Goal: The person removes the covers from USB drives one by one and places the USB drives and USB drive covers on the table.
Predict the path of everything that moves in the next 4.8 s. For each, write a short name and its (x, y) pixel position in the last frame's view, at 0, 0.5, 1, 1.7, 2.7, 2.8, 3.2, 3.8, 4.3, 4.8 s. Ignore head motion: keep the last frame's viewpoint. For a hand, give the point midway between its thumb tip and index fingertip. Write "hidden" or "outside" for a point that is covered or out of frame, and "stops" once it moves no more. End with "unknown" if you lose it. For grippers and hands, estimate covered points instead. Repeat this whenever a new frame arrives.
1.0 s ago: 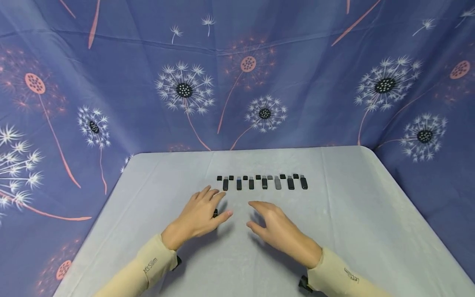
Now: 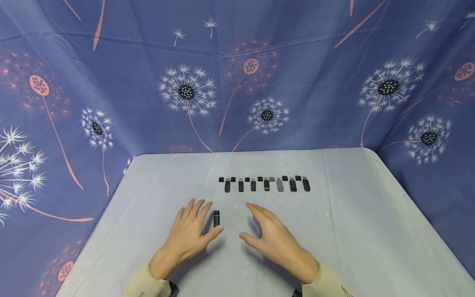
black USB drive: (217, 221) (217, 221) (217, 221) (217, 222) (220, 220) (223, 217) (227, 214) (226, 215) (227, 215) (241, 213)
small black USB drive cover: (217, 213) (217, 213) (217, 213) (216, 213) (214, 212) (215, 210) (217, 209) (216, 211) (216, 212) (191, 197)
left hand: (220, 216) (219, 213) (221, 210) (221, 215) (225, 216) (224, 214) (225, 212) (224, 214) (224, 215) (199, 198)
right hand: (247, 221) (235, 217) (228, 220) (219, 227) (221, 223) (221, 222) (223, 219) (222, 223) (223, 223) (238, 219)

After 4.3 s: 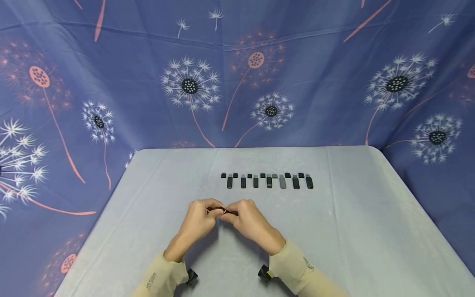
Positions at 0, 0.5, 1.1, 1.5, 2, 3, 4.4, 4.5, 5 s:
black USB drive: (229, 212) (243, 210) (234, 199) (229, 191) (227, 173) (213, 175) (214, 179) stops
small black USB drive cover: (218, 209) (194, 193) (206, 194) (206, 189) (202, 174) (202, 168) (206, 176) stops
left hand: (226, 212) (202, 195) (211, 193) (211, 188) (206, 173) (207, 168) (209, 176) stops
right hand: (225, 220) (241, 216) (234, 203) (232, 193) (230, 175) (216, 176) (218, 177) stops

